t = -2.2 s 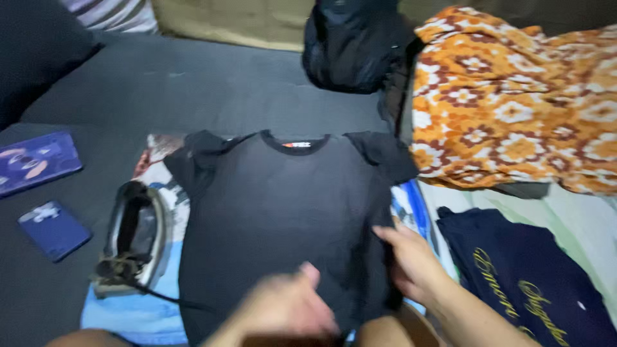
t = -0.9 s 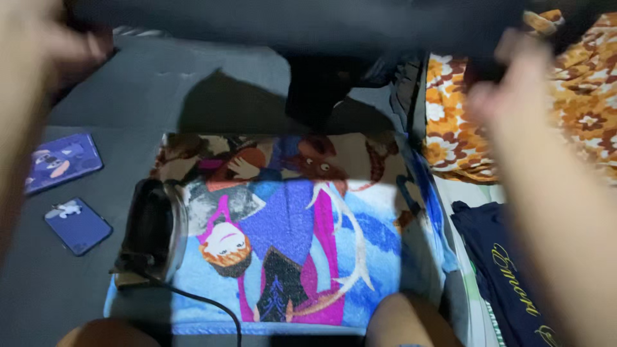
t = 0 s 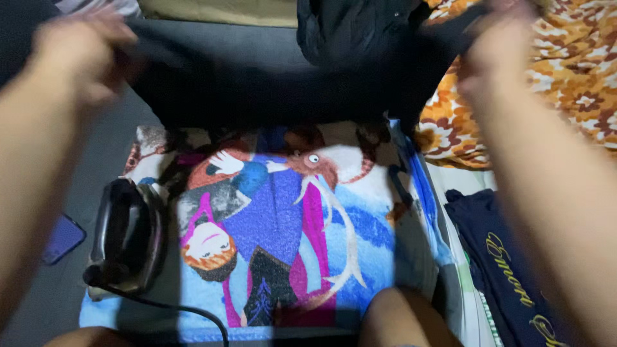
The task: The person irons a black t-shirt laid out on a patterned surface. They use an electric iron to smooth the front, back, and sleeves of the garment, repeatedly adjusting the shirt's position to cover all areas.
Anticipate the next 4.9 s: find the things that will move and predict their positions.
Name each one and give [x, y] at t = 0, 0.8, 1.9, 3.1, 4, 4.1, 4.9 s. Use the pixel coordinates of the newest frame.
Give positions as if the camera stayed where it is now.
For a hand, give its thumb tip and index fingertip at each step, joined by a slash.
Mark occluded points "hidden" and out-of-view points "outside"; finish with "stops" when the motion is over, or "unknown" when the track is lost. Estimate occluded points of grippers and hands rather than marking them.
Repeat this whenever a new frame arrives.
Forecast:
black t-shirt: [284, 85] [283, 164] stops
black and silver electric iron: [127, 237] [127, 237] [126, 239] [230, 191] [193, 208] [180, 229] [177, 223]
left hand: [127, 40]/[130, 29] [146, 216]/[145, 210] [133, 204]/[100, 213] [237, 146]/[225, 174] [201, 154]/[189, 183] [180, 179]/[169, 209] [170, 175]/[169, 199]
right hand: [488, 24]/[473, 15] [408, 261]/[436, 244] [334, 252]/[352, 210] [294, 247]/[327, 196] [276, 231]/[288, 195] stops

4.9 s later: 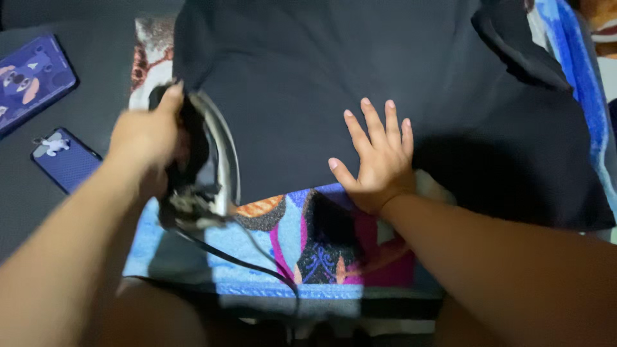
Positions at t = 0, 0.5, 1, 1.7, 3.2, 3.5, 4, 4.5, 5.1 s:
black and silver electric iron: [198, 159] [214, 147] [207, 152] [213, 147] [173, 106] [215, 174] [257, 147] [252, 113] [237, 100]
left hand: [178, 90]/[186, 125] [228, 90]/[217, 122] [195, 79]/[178, 75] [220, 88]/[212, 119] [155, 36]/[160, 67] [205, 105]/[208, 144] [198, 167]/[169, 135] [187, 170]/[167, 138] [189, 171]/[169, 139]
right hand: [333, 163]/[348, 113] [334, 163]/[349, 113] [329, 163]/[343, 111] [326, 163]/[344, 111] [331, 164]/[347, 113] [331, 159]/[347, 111] [247, 82]/[252, 111] [238, 27]/[241, 65] [218, 17]/[224, 55]

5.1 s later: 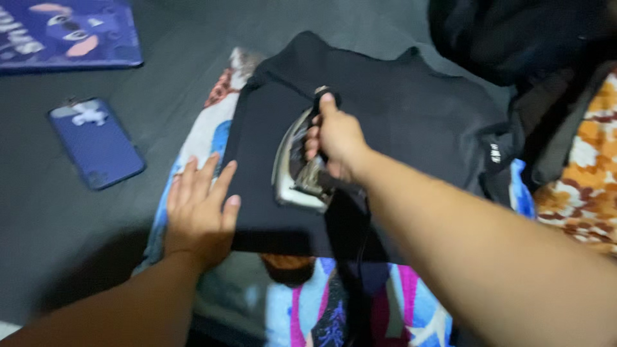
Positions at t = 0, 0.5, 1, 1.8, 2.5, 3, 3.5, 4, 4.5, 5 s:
black and silver electric iron: [306, 156] [302, 186] [339, 212] [358, 229] [347, 181] [332, 146] [323, 200] [314, 138] [309, 225] [321, 134]
right hand: [327, 92]/[316, 119] [319, 127]/[310, 155] [362, 157]/[352, 186] [382, 183]/[371, 210] [370, 124]/[359, 152] [350, 86]/[342, 115] [346, 150]/[337, 177] [328, 72]/[323, 101] [329, 171]/[320, 202] [334, 69]/[328, 98]

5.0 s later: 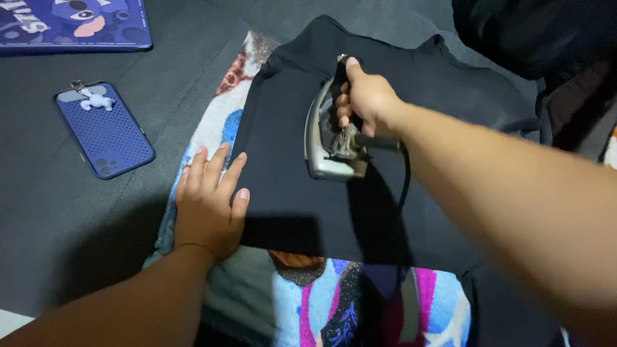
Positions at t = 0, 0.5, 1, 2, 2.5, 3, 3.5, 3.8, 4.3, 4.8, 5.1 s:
black and silver electric iron: [335, 125] [357, 229] [374, 143] [412, 174] [433, 224] [448, 204] [462, 193] [470, 181] [461, 227] [444, 204] [417, 224]
right hand: [350, 56]/[343, 87] [390, 178]/[375, 207] [399, 81]/[388, 111] [447, 120]/[429, 145] [478, 179]/[455, 205] [487, 155]/[468, 179] [504, 150]/[482, 178] [506, 134]/[489, 159] [508, 178]/[482, 204] [493, 158]/[471, 182] [457, 180]/[438, 212]

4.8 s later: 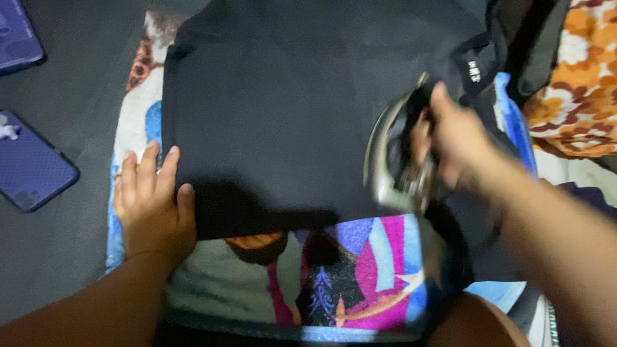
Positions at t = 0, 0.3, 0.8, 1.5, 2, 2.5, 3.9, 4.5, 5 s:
black and silver electric iron: [403, 149] [375, 177] [355, 87] [336, 105] [331, 152] [308, 110] [269, 80] [252, 147] [234, 82]
right hand: [440, 88]/[424, 119] [404, 121]/[393, 160] [375, 16]/[367, 50] [351, 33]/[344, 69] [349, 87]/[340, 122] [313, 39]/[311, 77] [267, 2]/[269, 50] [250, 79]/[256, 120] outside/[228, 41]

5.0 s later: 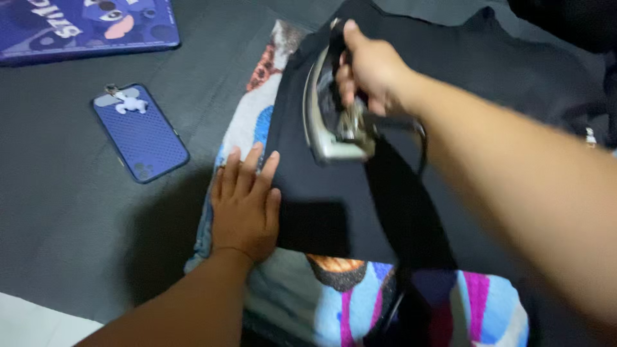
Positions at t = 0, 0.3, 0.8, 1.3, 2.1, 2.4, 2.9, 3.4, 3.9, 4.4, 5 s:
black and silver electric iron: [337, 98] [356, 180] [325, 100] [371, 241] [402, 190] [424, 249] [433, 171] [448, 259] [434, 146] [443, 232] [454, 156]
left hand: [274, 193]/[273, 154] [274, 193]/[274, 155] [277, 193]/[275, 155] [274, 191]/[276, 155] [275, 193]/[274, 155] [273, 192]/[273, 155] [273, 179]/[268, 145] stops
right hand: [350, 21]/[345, 59] [367, 114]/[363, 151] [329, 27]/[327, 66] [392, 186]/[380, 223] [436, 126]/[415, 157] [466, 193]/[442, 223] [478, 105]/[448, 134] [486, 200]/[462, 229] [475, 71]/[453, 103] [476, 180]/[453, 208] [495, 96]/[469, 126]

